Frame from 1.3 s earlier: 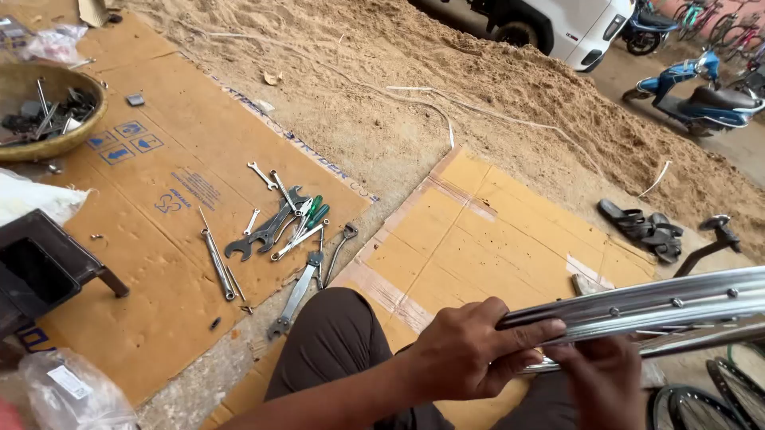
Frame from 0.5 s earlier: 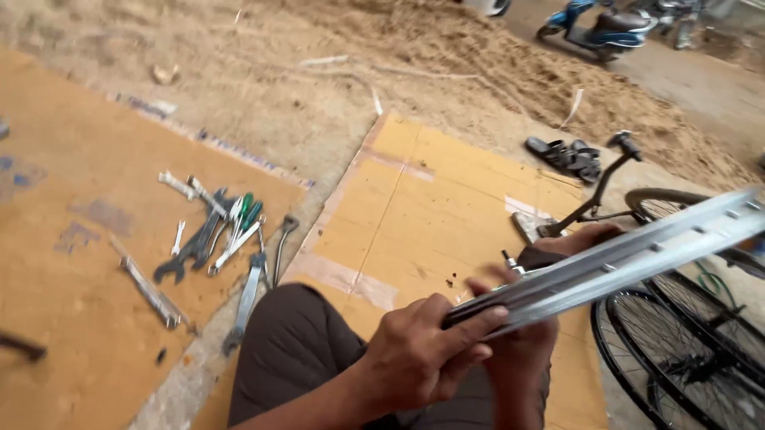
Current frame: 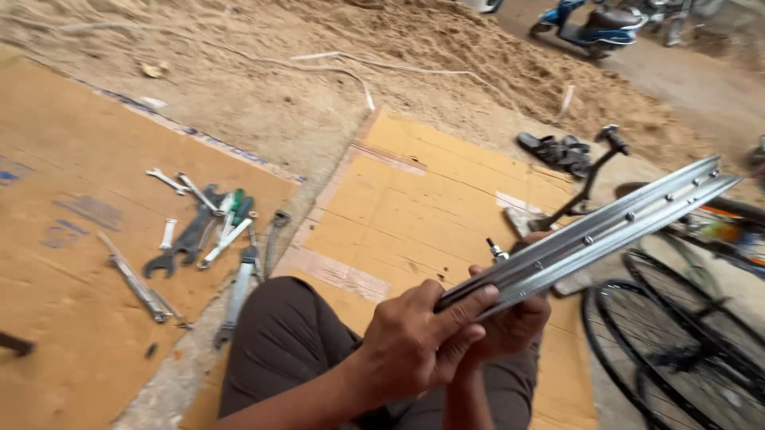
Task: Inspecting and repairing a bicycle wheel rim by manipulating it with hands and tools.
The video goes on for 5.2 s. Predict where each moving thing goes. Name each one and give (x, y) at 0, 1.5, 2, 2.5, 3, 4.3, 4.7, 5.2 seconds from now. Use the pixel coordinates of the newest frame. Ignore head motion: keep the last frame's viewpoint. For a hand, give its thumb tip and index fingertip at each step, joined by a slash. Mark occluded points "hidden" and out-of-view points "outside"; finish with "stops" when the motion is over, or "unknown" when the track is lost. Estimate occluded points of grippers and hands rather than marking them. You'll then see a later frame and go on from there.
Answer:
silver spoked bicycle wheel: (586, 242) (514, 271) (506, 274) (530, 248) (563, 236) (567, 238) (549, 232) (540, 222)
left hand: (481, 332)/(493, 287) (460, 326)/(476, 295) (465, 329)/(477, 294) (452, 324)/(463, 280) (456, 323)/(463, 273) (472, 326)/(444, 254) (451, 314)/(425, 241) (454, 308)/(430, 238)

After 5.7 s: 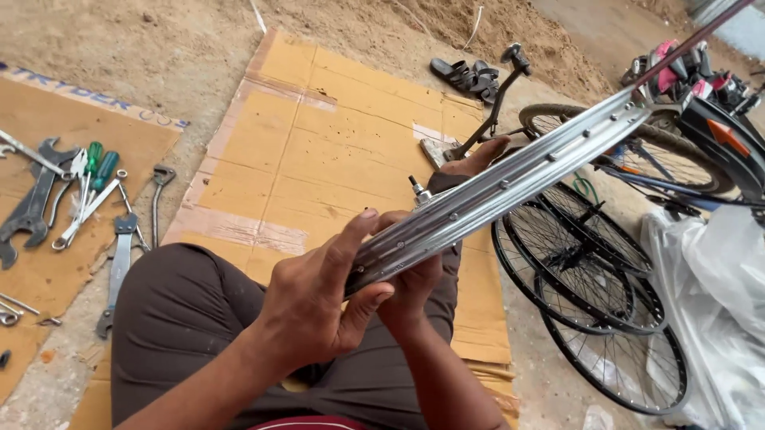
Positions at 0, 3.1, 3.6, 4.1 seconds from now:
silver spoked bicycle wheel: (500, 188) (430, 212) (419, 192) (434, 182)
left hand: (391, 289)/(360, 209) (370, 280)/(392, 238) (368, 257)/(384, 223) (372, 285)/(377, 241)

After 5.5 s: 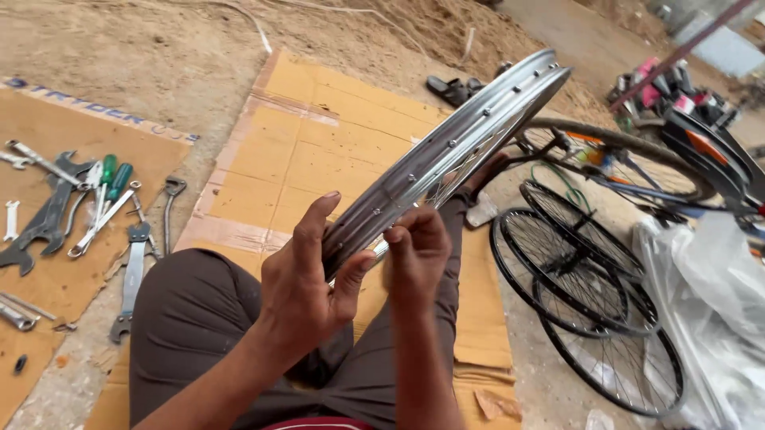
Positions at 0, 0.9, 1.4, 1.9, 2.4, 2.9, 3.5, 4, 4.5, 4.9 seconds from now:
silver spoked bicycle wheel: (452, 161) (445, 161) (401, 203) (399, 200) (410, 199) (430, 173) (484, 177) (467, 198) (475, 210) (470, 193)
left hand: (371, 255)/(324, 195) (359, 282)/(385, 207) (363, 269)/(373, 218) (373, 273)/(373, 227) (372, 267)/(376, 221) (378, 275)/(378, 225) (405, 290)/(381, 221) (391, 296)/(359, 229) (393, 302)/(359, 224) (388, 287)/(358, 220)
right hand: (383, 236)/(386, 224) (464, 161)/(480, 132) unknown

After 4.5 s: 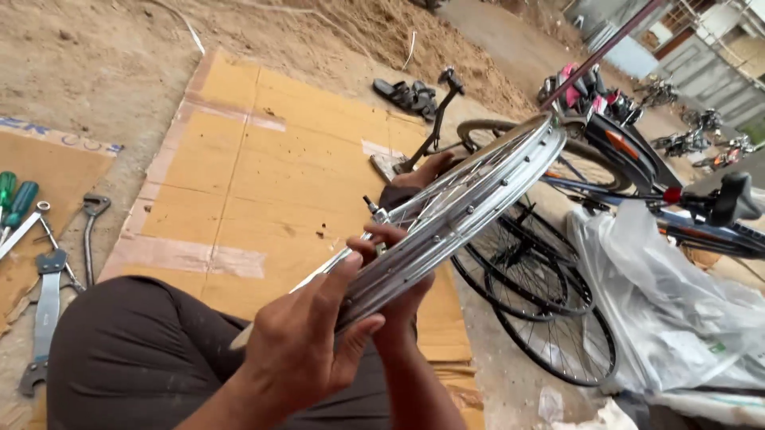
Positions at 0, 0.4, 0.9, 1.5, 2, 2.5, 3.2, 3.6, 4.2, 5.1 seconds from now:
silver spoked bicycle wheel: (445, 217) (439, 202) (412, 183) (396, 201) (403, 173) (430, 181) (436, 202) (429, 184) (409, 167) (458, 204)
left hand: (375, 312)/(339, 239) (369, 298)/(337, 235) (319, 290)/(337, 243) (313, 258)/(310, 223) (329, 266)/(308, 216) (365, 287)/(319, 230) (366, 292)/(324, 234) (360, 287)/(327, 237) (320, 288)/(343, 232) (361, 325)/(366, 272)
right hand: (360, 250)/(369, 232) (357, 256)/(363, 225) (378, 200)/(386, 187) (337, 231)/(348, 205) (309, 242)/(335, 206) (346, 242)/(375, 221) (368, 279)/(361, 238) (358, 254)/(368, 244) (360, 230)/(360, 218) (354, 277)/(354, 241)

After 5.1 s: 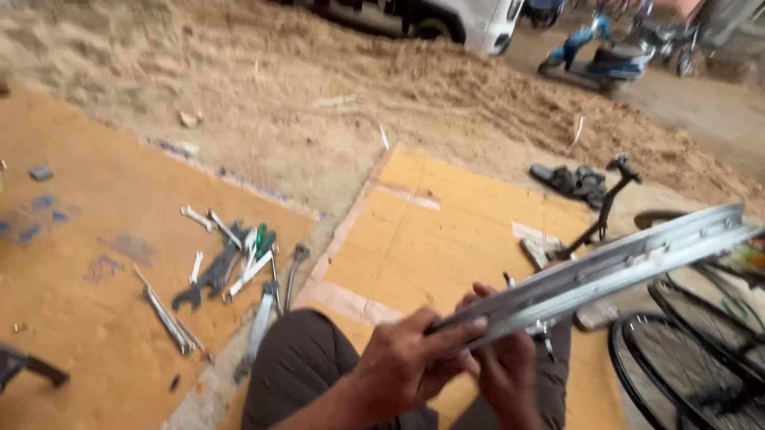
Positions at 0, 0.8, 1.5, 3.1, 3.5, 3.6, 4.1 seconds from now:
silver spoked bicycle wheel: (592, 275) (582, 266) (572, 262) (510, 295) (503, 296) (525, 280) (519, 251)
left hand: (474, 372)/(483, 322) (471, 374)/(484, 332) (444, 349)/(454, 310) (448, 353)/(457, 319) (445, 352)/(451, 321) (457, 345)/(458, 315) (442, 339)/(443, 302)
right hand: (476, 331)/(480, 298) (464, 329)/(453, 306) (451, 344)/(437, 306) unknown

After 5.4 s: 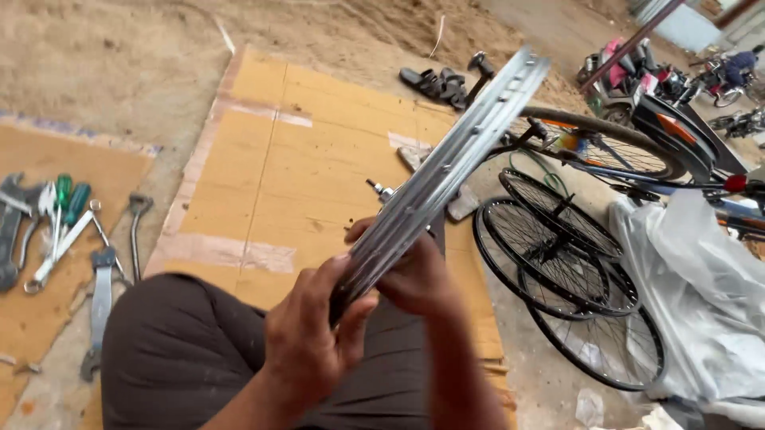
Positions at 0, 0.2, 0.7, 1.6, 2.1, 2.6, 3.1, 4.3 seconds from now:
silver spoked bicycle wheel: (442, 179) (443, 178) (452, 178) (467, 180) (453, 167) (464, 160) (475, 179) (453, 183)
left hand: (380, 304)/(348, 259) (380, 305)/(346, 263) (377, 303)/(346, 259) (400, 287)/(404, 238) (391, 279)/(391, 228) (385, 274)/(386, 229) (396, 280)/(399, 241) (364, 293)/(362, 255)
right hand: (379, 256)/(380, 228) (358, 266)/(367, 244) (382, 256)/(378, 237) (447, 214)/(449, 210) (397, 238)/(394, 226) (372, 229)/(373, 207) (376, 233)/(402, 213) (377, 252)/(360, 233)

